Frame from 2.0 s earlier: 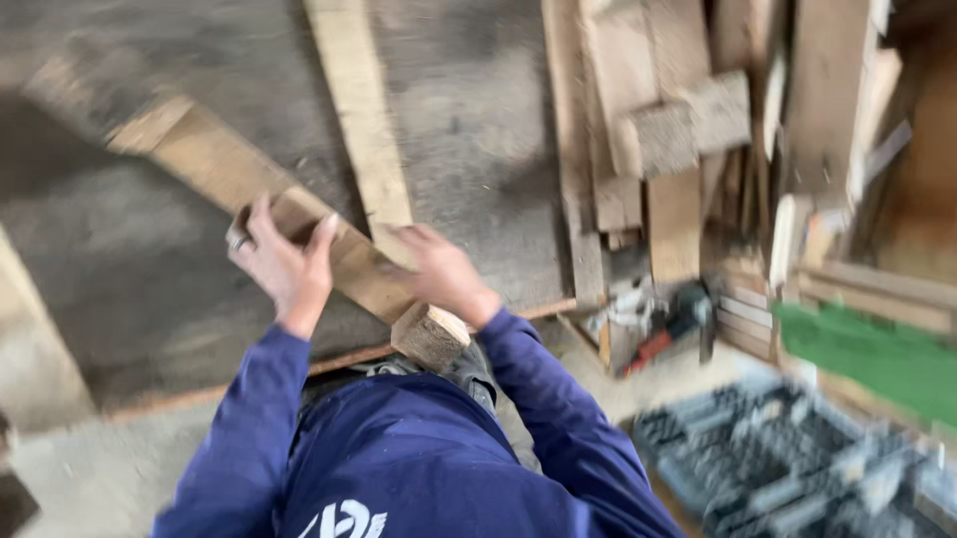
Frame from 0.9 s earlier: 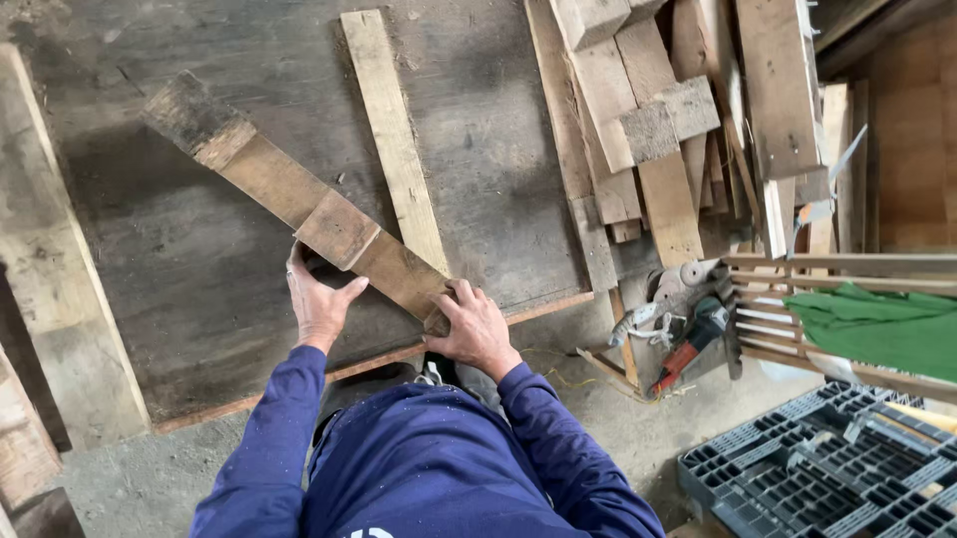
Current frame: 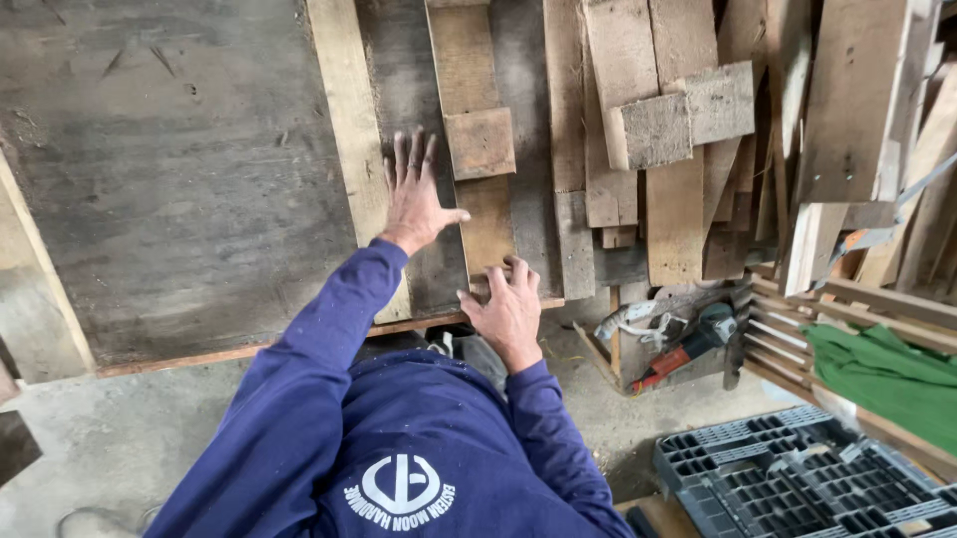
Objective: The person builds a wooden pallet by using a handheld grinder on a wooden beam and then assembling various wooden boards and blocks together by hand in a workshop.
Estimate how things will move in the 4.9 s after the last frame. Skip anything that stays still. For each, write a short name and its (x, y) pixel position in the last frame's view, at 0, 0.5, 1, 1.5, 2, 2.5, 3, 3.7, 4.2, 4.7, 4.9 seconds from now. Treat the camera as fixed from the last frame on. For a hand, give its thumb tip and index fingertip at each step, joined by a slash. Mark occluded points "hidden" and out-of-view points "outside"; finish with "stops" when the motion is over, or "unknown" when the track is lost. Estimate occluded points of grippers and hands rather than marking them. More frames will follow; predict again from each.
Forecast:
brown plank with three blocks: (476, 142) (541, 109) (526, 129) (511, 206) (524, 125) (538, 179) (546, 177) (544, 115) (565, 116) stops
left hand: (471, 220)/(435, 134) (544, 250)/(524, 196) (505, 194)/(491, 172) (499, 183)/(495, 167) (494, 194)/(497, 178) (513, 132)/(539, 147) (531, 147)/(518, 136) (540, 202)/(538, 202) (534, 229)/(496, 182) outside outside
right hand: (468, 294)/(489, 271) (563, 266)/(568, 246) (509, 264)/(543, 218) (554, 248)/(533, 220) (542, 247)/(525, 226) (598, 190)/(567, 153) (591, 208)/(593, 157) (561, 233)/(564, 222) (565, 254)/(592, 217) (112, 394)/(111, 374) (20, 421)/(31, 407)

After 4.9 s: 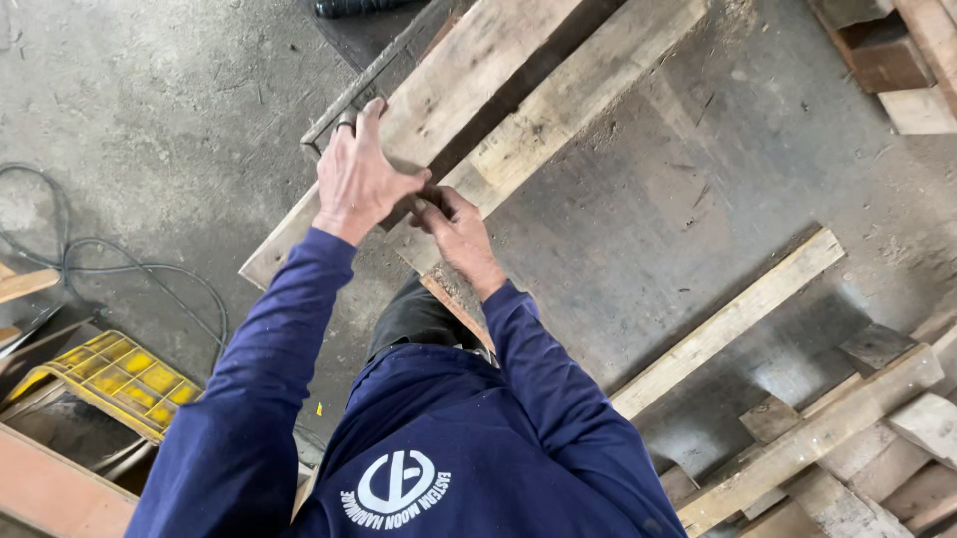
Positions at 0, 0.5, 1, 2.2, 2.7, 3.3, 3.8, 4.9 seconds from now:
pale plank with three blocks: (426, 112) (523, 94) (680, 141) (683, 172) (549, 164) (564, 148) (661, 179) (733, 148)
reddish plank with three blocks: (406, 89) (406, 89) (406, 89) (406, 89) (406, 89) (406, 89) (406, 89) (708, 258)
left hand: (426, 175)/(372, 92) (510, 148)/(485, 93) (630, 219)/(610, 147) (568, 256)/(574, 214) (394, 283)/(387, 271) (408, 281)/(408, 256) (543, 133)/(484, 34) (678, 257)/(699, 279)
right hand: (424, 202)/(420, 189) (544, 171)/(540, 157) (621, 237)/(653, 206) (607, 227)/(610, 233) (531, 186)/(537, 188) (515, 215)/(543, 202) (601, 241)/(593, 237) (645, 357)/(663, 343)

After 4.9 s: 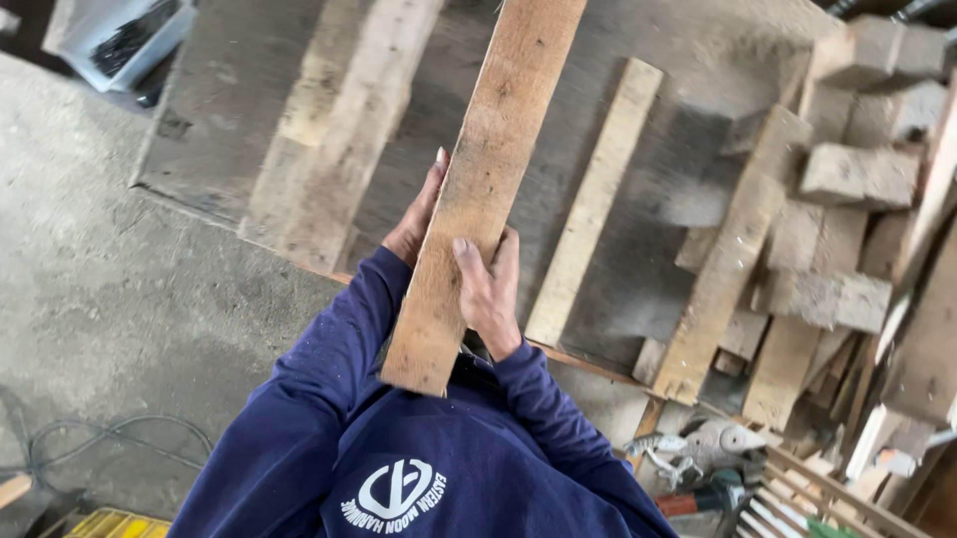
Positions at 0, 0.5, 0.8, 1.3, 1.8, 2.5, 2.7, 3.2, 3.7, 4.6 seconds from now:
reddish plank with three blocks: (493, 149) (561, 186) (562, 184) (612, 163) (611, 126) (595, 144) (600, 145) (585, 154) (609, 144) (609, 144)
pair of planks with rough grey blocks: (822, 296) (822, 296) (822, 296) (822, 296) (822, 296) (822, 296) (822, 296) (822, 296) (822, 296) (808, 276)
left hand: (441, 154)/(485, 165) (537, 196)/(532, 185) (535, 192)/(524, 171) (574, 196)/(618, 138) (592, 160)/(560, 162) (589, 156)/(571, 164) (586, 172)/(570, 180) (573, 187)/(559, 192) (649, 236)/(630, 185) (799, 187)/(760, 190)
right hand: (466, 243)/(482, 227) (546, 217)/(548, 218) (553, 214)/(545, 213) (610, 244)/(626, 219) (595, 182)/(621, 162) (578, 198)/(577, 195) (572, 217)/(568, 216) (562, 227)/(560, 224) (698, 347)/(711, 345) (861, 293)/(868, 289)

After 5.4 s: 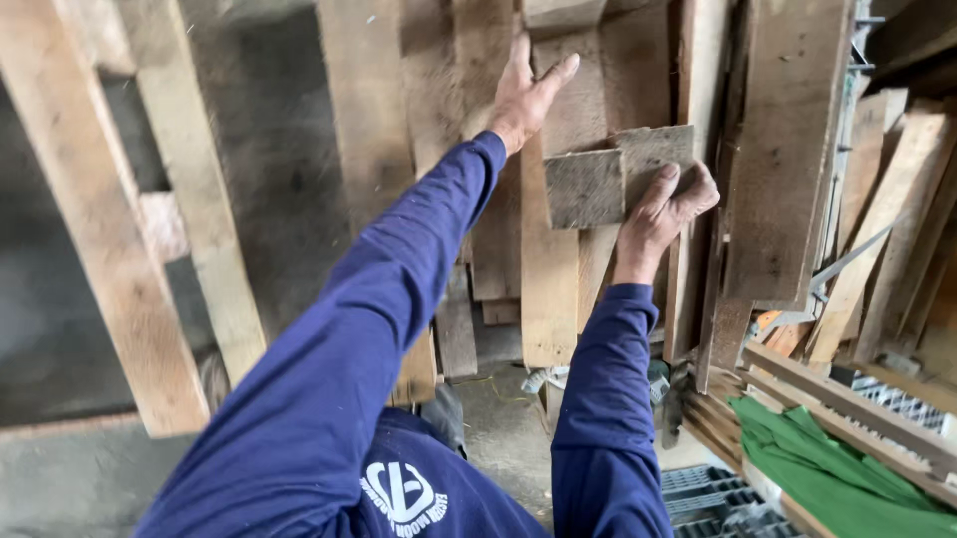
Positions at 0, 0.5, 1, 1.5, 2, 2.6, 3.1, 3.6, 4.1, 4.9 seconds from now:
brown plank with three blocks: (371, 164) (421, 219) (440, 260) (436, 203) (381, 166) (370, 166) (379, 161) (405, 224) (424, 234) (460, 254)
pair of planks with rough grey blocks: (616, 176) (627, 148) stops
left hand: (577, 61)/(519, 28) (375, 305)/(345, 266) (385, 309)/(382, 278) (398, 291)/(380, 259) (357, 201)/(342, 173) (358, 195)/(347, 170) (366, 189)/(352, 188) (376, 186)/(355, 168) unknown
right hand: (676, 163)/(696, 158) (372, 329)/(396, 290) (410, 316)/(430, 271) (429, 304)/(437, 273) (416, 318)/(430, 289) (407, 307)/(418, 282) (413, 300)/(425, 276) (442, 291)/(442, 271) (501, 368)/(506, 350) (478, 356)/(475, 338)

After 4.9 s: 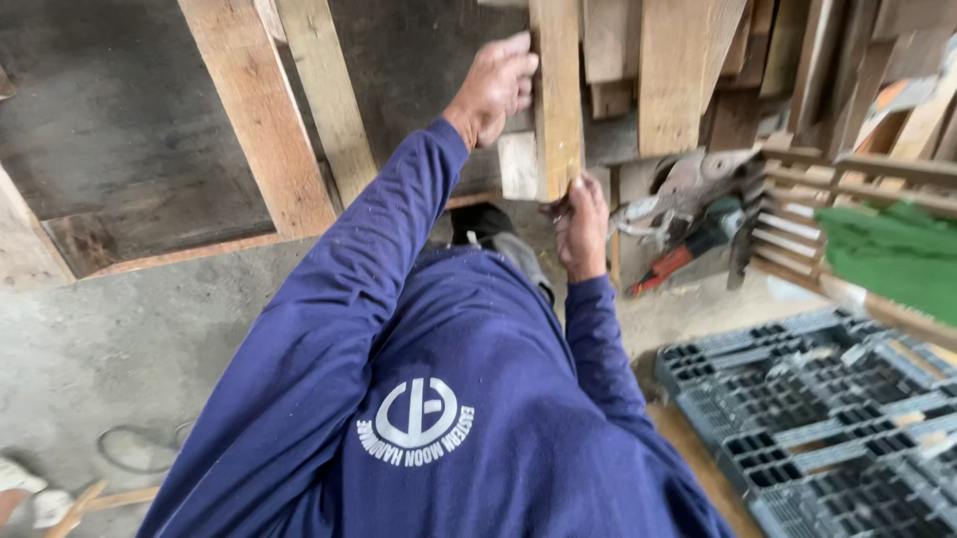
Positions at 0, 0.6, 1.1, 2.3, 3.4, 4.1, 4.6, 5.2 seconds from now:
brown plank with three blocks: (553, 82) outside outside (122, 74) stops
reddish plank with three blocks: (254, 105) (254, 105) (246, 51) (221, 23) outside outside outside (532, 92)
left hand: (533, 61)/(551, 50) (315, 109)/(240, 78) (200, 75)/(157, 48) (157, 10)/outside outside outside (497, 20)/(462, 19) (437, 158)/(416, 121)
right hand: (577, 184)/(569, 172) (489, 83)/(516, 72) (495, 62)/(516, 65) (339, 102)/(346, 83) (526, 81)/(535, 65) (532, 93)/(548, 72) (533, 97)/(548, 72) (538, 105)/(556, 69)

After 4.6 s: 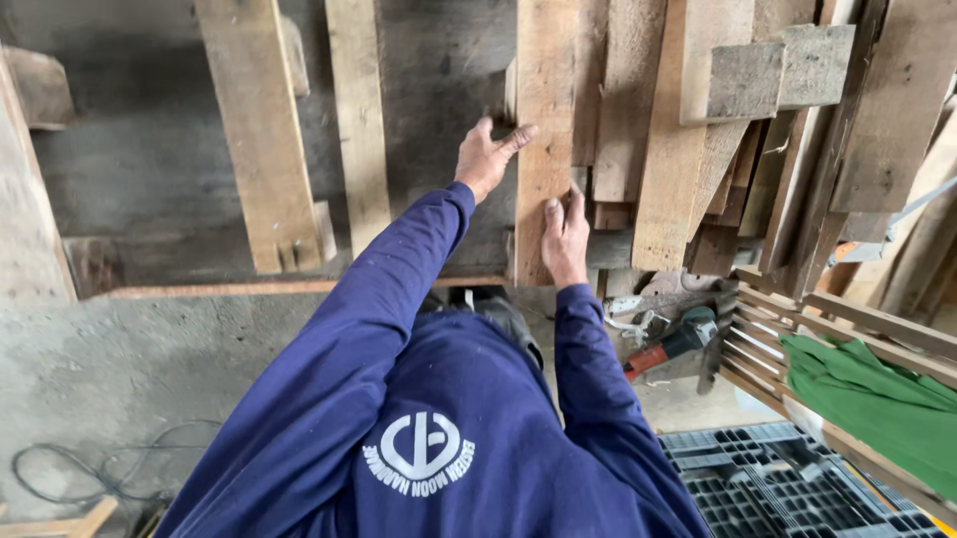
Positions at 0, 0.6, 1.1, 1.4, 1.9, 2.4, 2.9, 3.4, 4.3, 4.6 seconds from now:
brown plank with three blocks: (257, 112) (257, 112) (257, 112) (257, 112) (257, 112) (257, 112) (257, 112) (257, 112) (205, 153) (198, 143)
reddish plank with three blocks: (544, 105) (547, 199) (508, 187) (472, 173) (496, 144) (492, 224) (496, 229) (483, 166) (365, 124) (365, 124)
left hand: (531, 136)/(497, 124) (465, 242)/(447, 205) (454, 185)/(441, 165) (452, 137)/(430, 146) (480, 127)/(458, 122) (471, 127)/(462, 121) (474, 129)/(464, 115) (471, 170)/(421, 139) (191, 333)/(181, 307) (181, 340)/(186, 315)
right hand: (554, 201)/(567, 180) (558, 208)/(575, 179) (530, 305)/(528, 288) (501, 332)/(508, 310) (514, 318)/(521, 297) (498, 327)/(524, 300) (505, 329)/(525, 307) (483, 325)/(506, 293) (207, 199)/(220, 186) (206, 206)/(212, 202)

